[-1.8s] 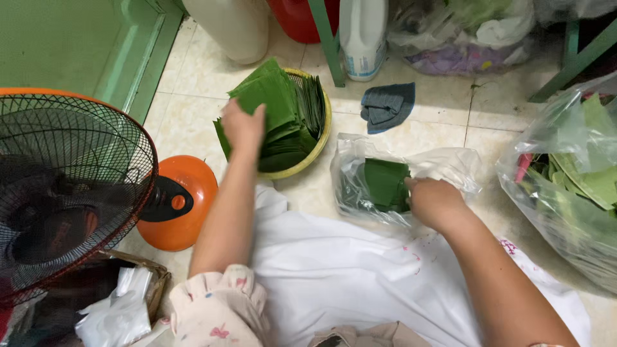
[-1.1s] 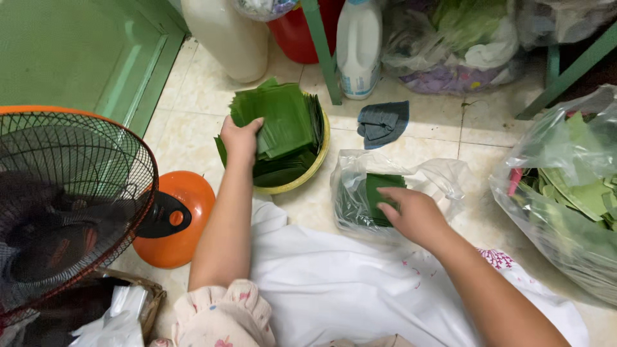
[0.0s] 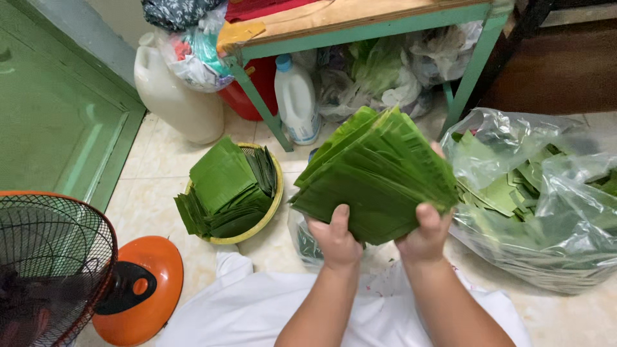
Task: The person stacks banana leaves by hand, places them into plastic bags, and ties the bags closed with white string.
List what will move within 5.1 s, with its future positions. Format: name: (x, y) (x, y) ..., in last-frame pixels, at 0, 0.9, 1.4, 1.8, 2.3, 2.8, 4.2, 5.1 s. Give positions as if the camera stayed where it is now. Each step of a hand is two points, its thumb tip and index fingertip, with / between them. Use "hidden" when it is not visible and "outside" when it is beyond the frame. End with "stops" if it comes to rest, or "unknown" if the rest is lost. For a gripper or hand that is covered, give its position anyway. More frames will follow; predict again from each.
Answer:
small clear plastic bag: (307, 241) (307, 241) (307, 241) (332, 232) (331, 245) (333, 232) (338, 223) (373, 204)
stack of banana leaves: (376, 175) (374, 167) (326, 186) (321, 232) (331, 223) (325, 229) (308, 211) (308, 211)
stack of banana leaves: (222, 173) (222, 173) (222, 173) (222, 173) (222, 173) (222, 173) (222, 173) (278, 217)
left hand: (348, 204)/(321, 189) (364, 202)/(346, 179) (316, 206)/(300, 182) (304, 244)/(325, 229) (332, 226)/(328, 210) (325, 235)/(300, 227) (261, 211)/(260, 193) (264, 223)/(257, 203)
right hand: (421, 210)/(435, 148) (399, 184)/(415, 170) (456, 168)/(448, 159) (371, 216)/(371, 210) (360, 211)/(354, 209) (362, 210)/(375, 202) (355, 226)/(369, 200) (323, 222)/(312, 203)

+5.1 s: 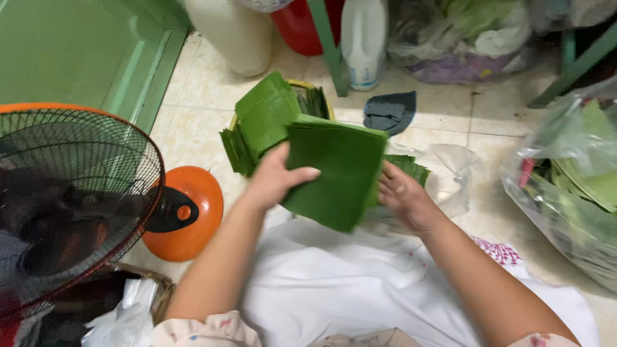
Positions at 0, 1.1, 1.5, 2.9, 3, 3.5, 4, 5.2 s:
stack of banana leaves: (333, 172) (457, 144) (489, 126) (380, 189) (386, 187) (392, 194) (452, 219) (431, 139)
stack of banana leaves: (236, 151) (236, 151) (236, 151) (386, 197) hidden hidden hidden hidden
left hand: (323, 178)/(314, 154) (427, 174)/(400, 151) (318, 166)/(323, 165) (373, 193)/(350, 160) (380, 191)/(351, 155) (367, 175)/(352, 131) (463, 140)/(458, 146) (429, 147)/(414, 127)
right hand: (393, 188)/(374, 161) (463, 172)/(486, 149) (496, 148)/(513, 128) (400, 180)/(396, 174) (396, 180)/(399, 170) (399, 191)/(407, 170) (458, 221)/(455, 196) (572, 139)/(526, 145)

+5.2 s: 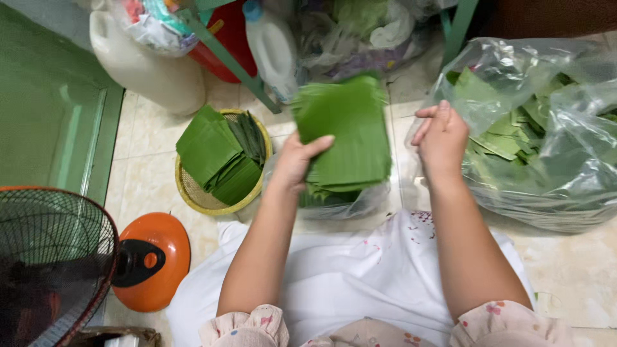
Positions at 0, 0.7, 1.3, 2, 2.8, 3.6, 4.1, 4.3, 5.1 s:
small clear plastic bag: (347, 200) (347, 200) (350, 177) (321, 178) (330, 180) (333, 186) (320, 184) (312, 184) (297, 188)
stack of banana leaves: (342, 133) (293, 141) (332, 185) (366, 163) (378, 164) (383, 176) (369, 178) (369, 178) hidden
left hand: (334, 141)/(323, 127) (289, 149)/(290, 147) (331, 189)/(328, 177) (368, 178)/(355, 165) (390, 167)/(384, 173) (380, 183)/(374, 168) (240, 182)/(219, 175) (204, 161)/(204, 177) (196, 152)/(184, 151)
right hand: (447, 106)/(417, 118) (343, 178)/(341, 188) (369, 162)/(370, 161) (372, 172)/(368, 159) (395, 164)/(404, 154) (382, 169)/(406, 151) (372, 175)/(397, 143) (363, 180)/(396, 140) (343, 164)/(354, 138)

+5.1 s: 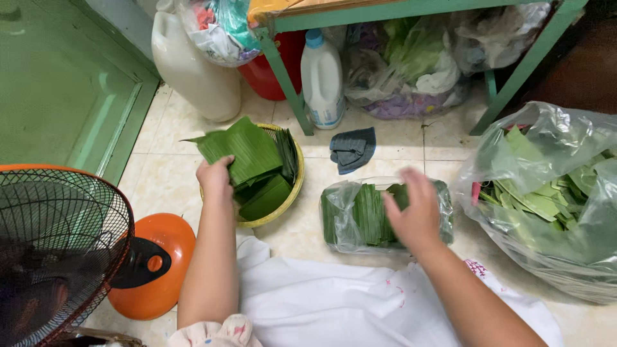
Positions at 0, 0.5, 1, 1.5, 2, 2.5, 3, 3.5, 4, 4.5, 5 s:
small clear plastic bag: (381, 214) (381, 214) (381, 214) (381, 214) (381, 214) (381, 214) (381, 214) (381, 214) (381, 214) (406, 224) (380, 220)
stack of banana leaves: (239, 151) (393, 186) (417, 185) (419, 166) (423, 186) (377, 180) (376, 176) (376, 152) (386, 161) (385, 218) (415, 201)
left hand: (233, 161)/(221, 158) (387, 243)/(370, 218) (440, 253)/(370, 201) (407, 202)/(360, 180) (399, 219)/(398, 170) (370, 189)/(362, 169) (368, 185)/(355, 171) (368, 169)/(348, 160) (380, 177)/(361, 158) (374, 219)/(369, 208) (409, 205)/(397, 196)
right hand: (386, 198)/(400, 175) (442, 178)/(394, 162) (439, 186)/(414, 172) (453, 192)/(442, 172) (417, 193)/(447, 158) (427, 200)/(464, 177) (450, 190)/(480, 178) (447, 202)/(434, 215) (529, 166)/(537, 157) (428, 228)/(456, 180) (422, 224)/(451, 210)

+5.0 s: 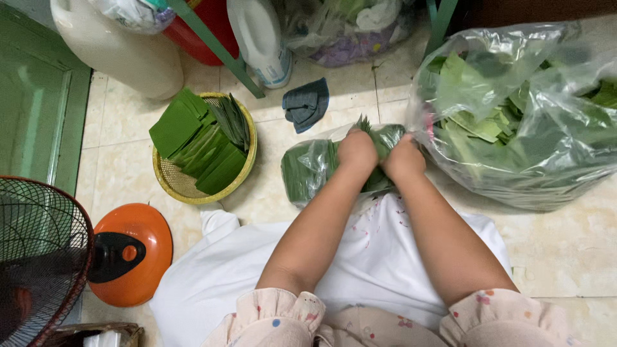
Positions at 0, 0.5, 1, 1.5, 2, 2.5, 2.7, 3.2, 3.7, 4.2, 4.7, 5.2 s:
small clear plastic bag: (333, 169) (331, 164) (339, 164) (346, 155) (336, 160) stops
stack of banana leaves: (369, 145) (365, 153) (353, 147) stops
stack of banana leaves: (213, 159) (213, 159) (213, 159) (213, 159) (213, 159) (214, 150) (207, 149) (210, 147) (335, 122) (368, 102) (343, 85) (315, 158)
left hand: (364, 149)/(352, 143) (364, 152)/(342, 137) (290, 147)/(282, 124) (302, 153)/(298, 132) (235, 173)/(208, 138) (229, 178)/(217, 166) (230, 181)/(220, 164) (215, 151)/(185, 152) (326, 133)/(314, 110) (251, 119)/(278, 125) (338, 123)/(326, 109) (318, 171)/(306, 163)
right hand: (380, 166)/(406, 148) (382, 154)/(387, 155) (380, 137)/(379, 140) (312, 185)/(308, 165) (330, 189)/(328, 171) (321, 192)/(316, 169) (318, 186)/(318, 165) (319, 122)/(308, 118) (356, 123)/(360, 108) (394, 114)/(387, 96) (449, 95)/(394, 65) (337, 164)/(341, 154)

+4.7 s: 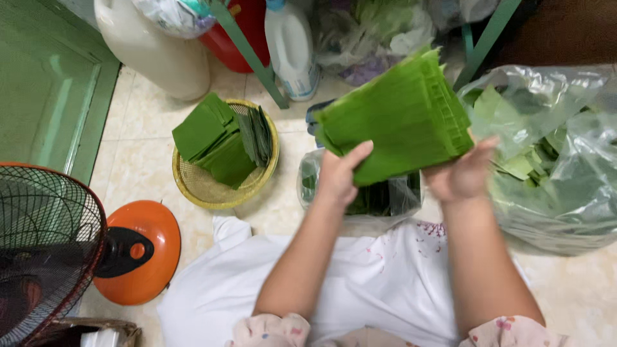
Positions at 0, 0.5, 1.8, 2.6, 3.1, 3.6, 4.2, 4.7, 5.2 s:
small clear plastic bag: (364, 200) (364, 200) (359, 184) stops
stack of banana leaves: (395, 120) (346, 184) (343, 170) (324, 185) (324, 185) hidden hidden hidden hidden
stack of banana leaves: (255, 135) (255, 135) (255, 135) (258, 130) (286, 138) (368, 155) (360, 157) (396, 138) (402, 139)
left hand: (371, 150)/(357, 133) (340, 193)/(326, 183) (323, 170)/(321, 152) (275, 147)/(260, 148) (260, 154)/(257, 140) (342, 172)/(322, 149) (329, 172)/(334, 135) (338, 176)/(348, 153) (383, 181)/(345, 161)
right hand: (498, 139)/(437, 99) (359, 187)/(363, 177) (340, 203)/(334, 181) (331, 218)/(334, 192) (336, 182)/(337, 149) (365, 170)/(379, 154) (414, 160)/(427, 128) (408, 148)/(416, 137) (434, 157)/(442, 134)

